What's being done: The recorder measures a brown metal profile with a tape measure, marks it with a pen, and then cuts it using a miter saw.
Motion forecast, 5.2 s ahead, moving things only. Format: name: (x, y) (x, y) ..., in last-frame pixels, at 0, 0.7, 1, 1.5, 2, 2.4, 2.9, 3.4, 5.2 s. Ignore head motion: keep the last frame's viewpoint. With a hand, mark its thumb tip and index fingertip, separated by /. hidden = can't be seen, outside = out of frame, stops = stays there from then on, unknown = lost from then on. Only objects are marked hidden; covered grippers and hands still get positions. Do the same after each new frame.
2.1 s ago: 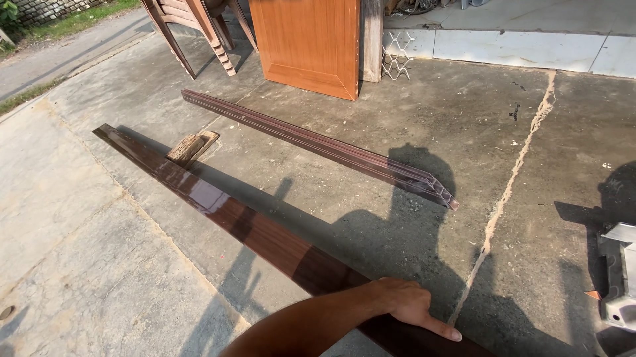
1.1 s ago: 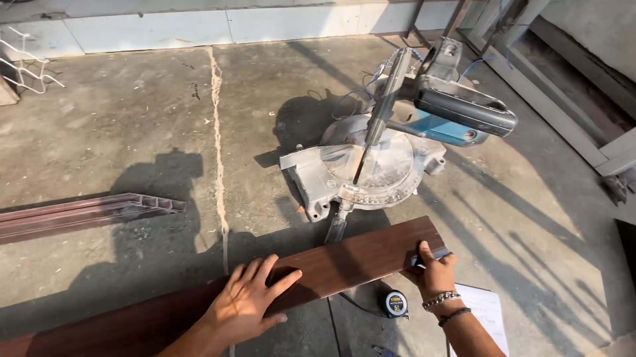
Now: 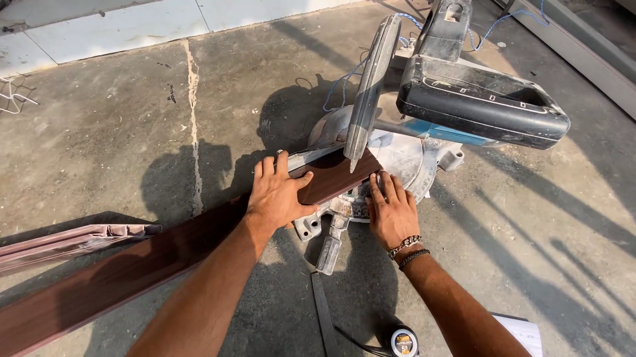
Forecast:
long brown metal profile: (179, 250) (181, 250) (164, 262) (183, 254) (186, 247) (187, 248) (180, 253) (162, 260) (217, 354)
miter saw: (397, 134) (397, 134) (397, 134) (375, 132) (367, 133) (362, 137) (357, 146) (361, 153) (403, 166)
left hand: (315, 214)/(308, 179) (310, 220)/(301, 187) (302, 222)/(290, 194) (294, 217)/(289, 208) (283, 224)/(280, 211) (297, 216)/(288, 207) (297, 215)/(290, 208) (295, 215)/(288, 194) outside/(198, 348)
right hand: (368, 200)/(374, 173) (373, 211)/(380, 179) (398, 232)/(427, 183) (383, 124)/(433, 115) (373, 134)/(414, 126) (366, 152)/(405, 147) (358, 176)/(392, 172) (355, 190)/(401, 161) unknown

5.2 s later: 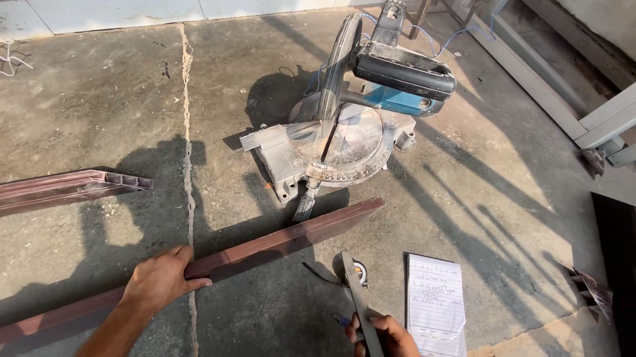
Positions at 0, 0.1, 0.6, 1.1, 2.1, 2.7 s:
long brown metal profile: (199, 271) (198, 269) (205, 268) (207, 264) (238, 254) (224, 259)
flat metal file: hidden (392, 288) (426, 218) (426, 216) (407, 336) (407, 336)
left hand: (208, 287)/(182, 265) (209, 287)/(184, 267) (212, 285)/(196, 266) (214, 283)/(201, 263) unknown

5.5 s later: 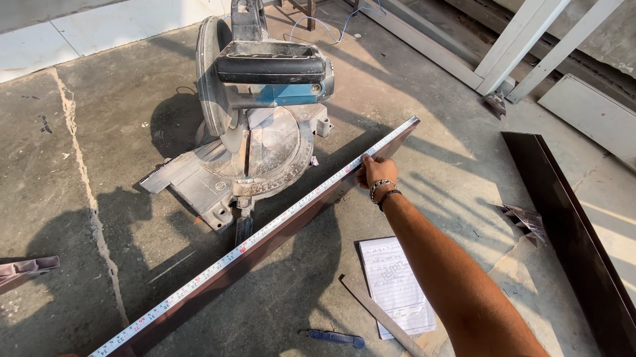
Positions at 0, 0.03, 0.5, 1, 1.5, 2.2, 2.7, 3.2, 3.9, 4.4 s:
long brown metal profile: (248, 256) (245, 259) (196, 300) (169, 311) stops
blue pen: (335, 338) (335, 338) (299, 330) (253, 320) (216, 280) (200, 291) (204, 288) hidden hidden outside
right hand: (364, 157)/(360, 167) (364, 159)/(360, 170) (322, 349)/(320, 320) (264, 320)/(257, 302) (228, 269)/(226, 257) (220, 279)/(216, 270) (220, 278)/(220, 270) (225, 278)/(225, 269) outside outside

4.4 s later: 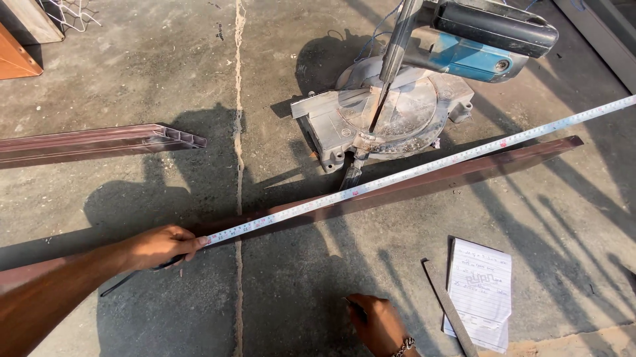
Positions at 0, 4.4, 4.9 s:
tape measure: (174, 258) (332, 277) (332, 277)
blue pen: (358, 311) (479, 180) (418, 199)
right hand: (353, 308)/(346, 299) (465, 175)/(463, 163) (405, 193)/(400, 177)

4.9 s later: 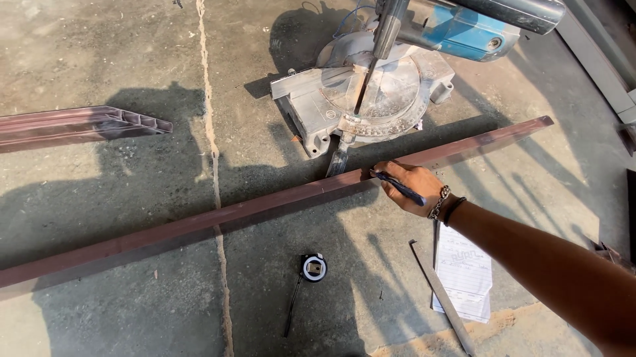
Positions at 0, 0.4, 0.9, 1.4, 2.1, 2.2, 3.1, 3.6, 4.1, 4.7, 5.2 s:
long brown metal profile: (273, 205) (273, 205) (268, 209) (295, 220) (302, 226) (304, 231) (23, 307) (297, 179) (258, 138) (265, 118) (254, 125)
miter saw: (388, 64) (388, 64) (388, 64) (388, 64) (388, 64) (388, 64) (388, 64) (388, 64) (388, 64) (388, 64) outside
blue pen: (400, 188) (371, 194) (400, 222) (367, 234) (368, 245) (370, 250) hidden hidden hidden hidden hidden
right hand: (387, 183)/(382, 166) (355, 193)/(351, 173) (375, 226)/(365, 210) (351, 219)/(348, 203) (356, 227)/(351, 209) (357, 229)/(352, 212) (345, 217)/(328, 181) (433, 166)/(430, 124) (418, 125)/(417, 87) (427, 113)/(435, 66) outside

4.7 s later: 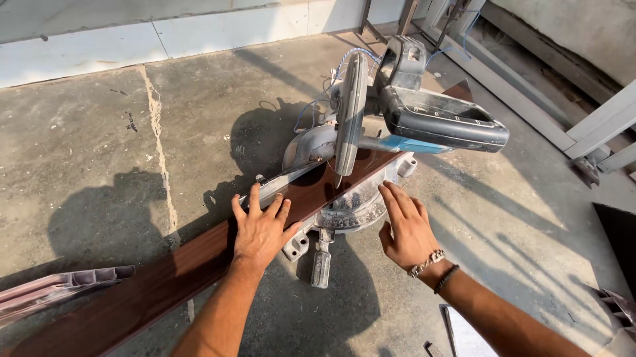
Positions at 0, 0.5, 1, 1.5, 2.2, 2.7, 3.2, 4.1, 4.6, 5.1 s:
long brown metal profile: (229, 243) (210, 252) (213, 254) (214, 256) (225, 247) (217, 246) (216, 247) (253, 256) (263, 292) (273, 327)
miter saw: (363, 149) (350, 145) (345, 147) (343, 146) (343, 152) (335, 153) (333, 157) (380, 149) stops
short brown mitered profile piece: hidden hidden hidden hidden hidden hidden hidden (407, 143) (520, 191) (609, 307)
left hand: (300, 225)/(287, 203) (292, 227)/(287, 201) (295, 227)/(287, 204) (302, 223)/(291, 209) (288, 234)/(292, 201) (301, 228)/(294, 203) (294, 231)/(290, 205) (197, 277)/(169, 293) unknown
right hand: (392, 222)/(388, 180) (378, 127)/(408, 120) (373, 130)/(400, 120) (373, 130)/(399, 118) (367, 145)/(398, 133) (355, 166)/(383, 155) (349, 184)/(375, 164) (381, 161)/(372, 170) (535, 230)/(519, 240) outside

